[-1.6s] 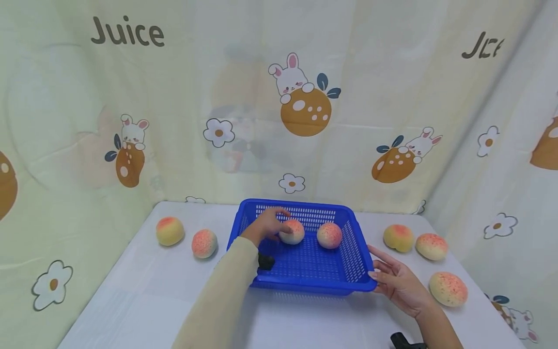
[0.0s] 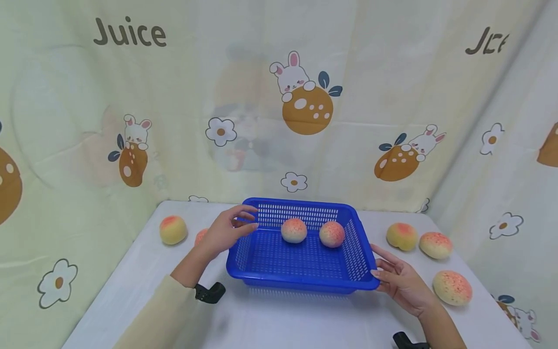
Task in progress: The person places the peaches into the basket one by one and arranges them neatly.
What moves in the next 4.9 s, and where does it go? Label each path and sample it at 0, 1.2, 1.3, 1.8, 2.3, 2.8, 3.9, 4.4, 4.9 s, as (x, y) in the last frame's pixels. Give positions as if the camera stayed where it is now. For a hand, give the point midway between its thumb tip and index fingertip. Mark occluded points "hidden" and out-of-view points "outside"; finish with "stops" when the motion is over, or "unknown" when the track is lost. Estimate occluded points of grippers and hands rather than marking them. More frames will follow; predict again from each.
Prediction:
left hand: (266, 216) (193, 224) (188, 222) (181, 217) (182, 217) (186, 217) (189, 220) (189, 221) (196, 216)

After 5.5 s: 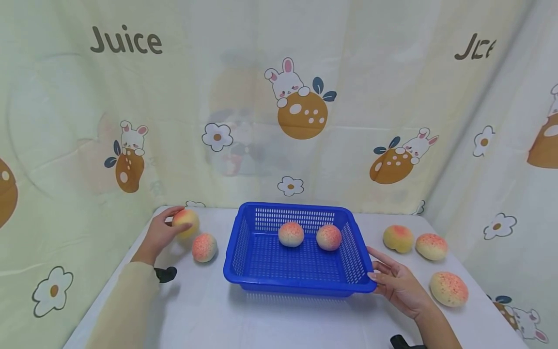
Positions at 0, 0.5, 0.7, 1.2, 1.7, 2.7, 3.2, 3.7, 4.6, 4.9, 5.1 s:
yellow peach with red blush: (186, 223) (192, 216) (196, 215) (201, 212) (210, 210) (231, 206) (236, 203) (247, 204) (259, 215) (261, 217) (262, 220)
left hand: (200, 214) (207, 208) (209, 206) (216, 204) (225, 203) (245, 199) (249, 196) (259, 198) (273, 211) (275, 215) (277, 217)

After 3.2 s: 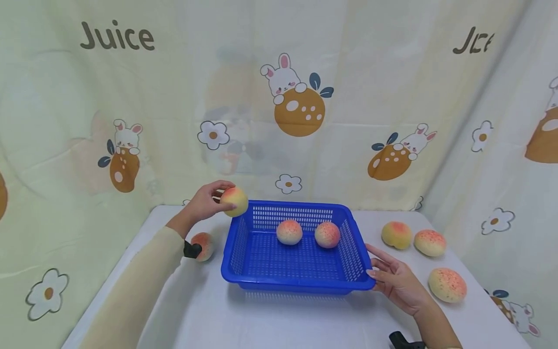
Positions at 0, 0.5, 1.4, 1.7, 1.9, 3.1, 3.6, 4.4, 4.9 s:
yellow peach with red blush: (234, 202) (244, 202) (257, 213) (259, 216) (260, 218) (257, 231) stops
left hand: (247, 195) (257, 196) (271, 210) (273, 213) (275, 216) (273, 228) (272, 229) (256, 221) (236, 224)

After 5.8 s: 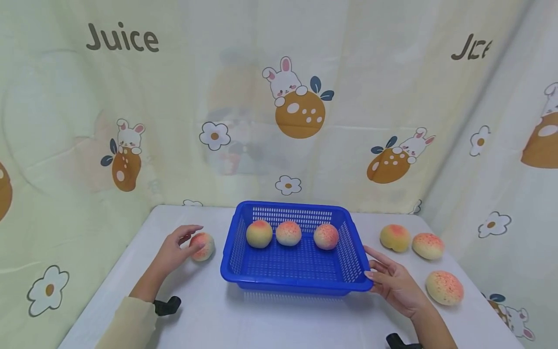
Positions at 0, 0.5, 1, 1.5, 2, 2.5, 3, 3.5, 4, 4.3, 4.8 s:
pink speckled peach: (202, 246) (202, 246) (202, 246) (201, 246) (200, 249) (201, 248) (200, 247) (207, 244) (219, 243) (228, 242) (243, 240)
left hand: (215, 233) (216, 237) (217, 238) (216, 238) (215, 241) (215, 242) (214, 241) (221, 238) (232, 237) (239, 235) (255, 233)

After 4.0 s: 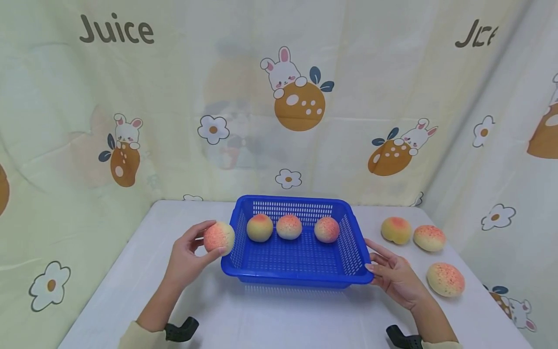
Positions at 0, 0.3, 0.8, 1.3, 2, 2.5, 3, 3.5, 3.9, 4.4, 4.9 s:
pink speckled peach: (219, 238) (227, 237) (243, 235) (261, 235) (284, 236) (295, 236) (310, 239) (322, 244) (327, 245) (331, 248) (332, 252)
left hand: (232, 232) (240, 230) (255, 228) (273, 228) (296, 227) (308, 228) (323, 232) (332, 235) (337, 236) (339, 238) (339, 242)

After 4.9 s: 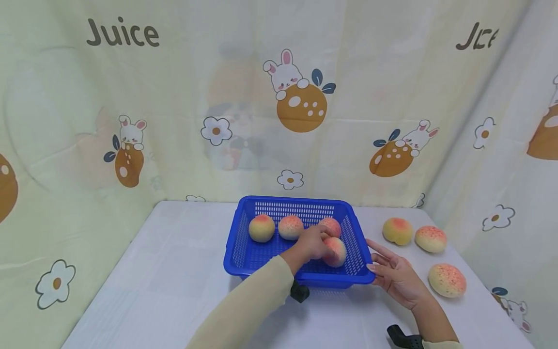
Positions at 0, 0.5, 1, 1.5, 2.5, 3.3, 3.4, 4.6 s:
left hand: (341, 242) (341, 242) (340, 241) (337, 241) (315, 237) (254, 233) (250, 234) (238, 239)

